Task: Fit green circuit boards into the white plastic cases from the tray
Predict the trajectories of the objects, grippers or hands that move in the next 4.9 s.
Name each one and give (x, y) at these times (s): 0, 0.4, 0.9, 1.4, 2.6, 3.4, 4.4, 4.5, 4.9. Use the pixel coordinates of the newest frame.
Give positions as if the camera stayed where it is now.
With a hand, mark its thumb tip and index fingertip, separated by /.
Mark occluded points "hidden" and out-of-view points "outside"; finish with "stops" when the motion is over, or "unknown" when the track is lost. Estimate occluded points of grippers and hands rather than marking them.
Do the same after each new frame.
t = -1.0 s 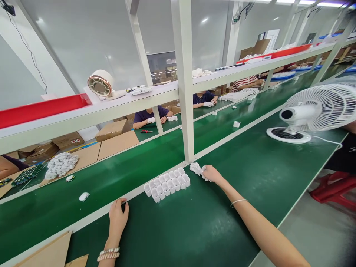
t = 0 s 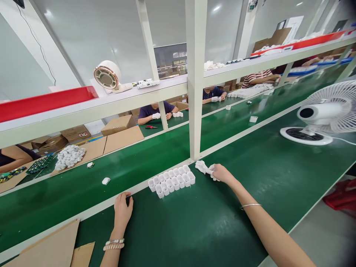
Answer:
white plastic case: (152, 185) (152, 185) (152, 185) (152, 185) (150, 189) (123, 202) (129, 210) (129, 210) (132, 216)
green circuit board with white padding: (106, 181) (106, 181) (106, 181) (106, 181) hidden hidden (92, 222) (93, 222) (101, 227)
left hand: (131, 197)/(131, 194) (131, 197)/(131, 194) (131, 197)/(131, 194) (143, 196)/(141, 187) (151, 197)/(148, 189) (118, 213)/(117, 192) (123, 217)/(126, 197) (124, 218)/(127, 198) (128, 222)/(130, 202)

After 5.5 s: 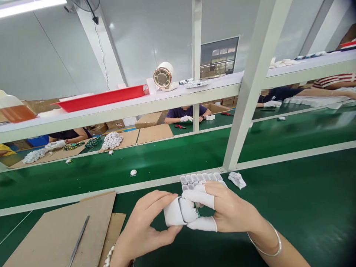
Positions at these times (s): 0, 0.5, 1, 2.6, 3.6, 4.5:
white plastic case: (175, 212) (175, 211) (177, 206) (181, 169) (251, 154) (251, 154)
white plastic case: hidden hidden hidden (186, 192) (156, 182) (164, 197)
green circuit board with white padding: (189, 210) (188, 205) (188, 202) hidden hidden hidden
green circuit board with white padding: (133, 173) (133, 173) (133, 173) (133, 173) hidden (180, 193)
left hand: (174, 219)/(180, 198) (179, 220)/(178, 197) (178, 215)/(177, 193) (187, 203)/(187, 193) (156, 192)/(151, 177) (164, 203)/(170, 186)
right hand: (191, 228)/(183, 199) (189, 222)/(179, 186) (201, 213)/(179, 187) (184, 166)/(185, 162) unknown

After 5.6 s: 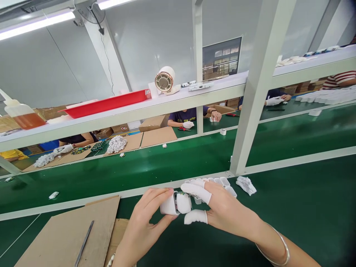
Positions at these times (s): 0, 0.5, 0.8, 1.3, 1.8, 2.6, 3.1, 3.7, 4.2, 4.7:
white plastic case: (169, 204) (172, 207) (178, 213) (188, 218) (186, 209) (194, 217) (198, 220) (194, 220) (196, 221) (193, 223)
green circuit board with white padding: (183, 203) (184, 204) (188, 211) (188, 215) (181, 206) (188, 214) (187, 215) (188, 213) (190, 215) (189, 220)
left hand: (172, 212)/(175, 192) (179, 216)/(178, 193) (184, 221)/(182, 197) (187, 223)/(184, 201) (172, 210)/(177, 201) (186, 228)/(185, 200) (175, 216)/(185, 203) (178, 210)/(187, 207) (180, 210)/(190, 209) (183, 214)/(188, 211)
right hand: (187, 215)/(183, 191) (191, 208)/(180, 192) (190, 208)/(171, 176) (187, 212)/(173, 182) (187, 225)/(170, 183) (191, 218)/(175, 175) (190, 208)/(182, 192) (187, 207)/(180, 200) (191, 211)/(183, 199) (193, 218)/(180, 204)

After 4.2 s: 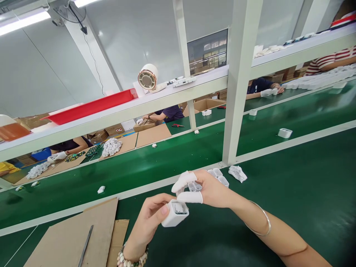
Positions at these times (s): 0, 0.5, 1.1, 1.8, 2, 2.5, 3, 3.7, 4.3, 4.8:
white plastic case: (175, 213) (173, 215) (171, 173) (180, 169) stops
white plastic case: hidden hidden (185, 181) (183, 181) (181, 183) (178, 187) (171, 189) (153, 195) (152, 198) (152, 201)
green circuit board with white padding: (179, 208) (179, 213) (169, 171) hidden hidden hidden hidden hidden hidden hidden
green circuit board with white padding: (101, 189) (101, 189) (101, 189) (101, 189) (101, 189) (101, 189) (61, 211) (153, 196) (154, 198) (151, 201)
left hand: (169, 205)/(180, 202) (172, 208)/(178, 205) (173, 174)/(168, 167) (187, 191)/(182, 171) (187, 189)/(181, 175) (184, 193)/(182, 184) unknown
right hand: (179, 204)/(172, 194) (182, 210)/(169, 198) (211, 152)/(203, 145) (206, 153)/(200, 146) (193, 165)/(187, 158) (133, 186)/(135, 180) (130, 175)/(132, 171) (171, 194)/(160, 179) (172, 196)/(161, 183) (173, 199)/(163, 189)

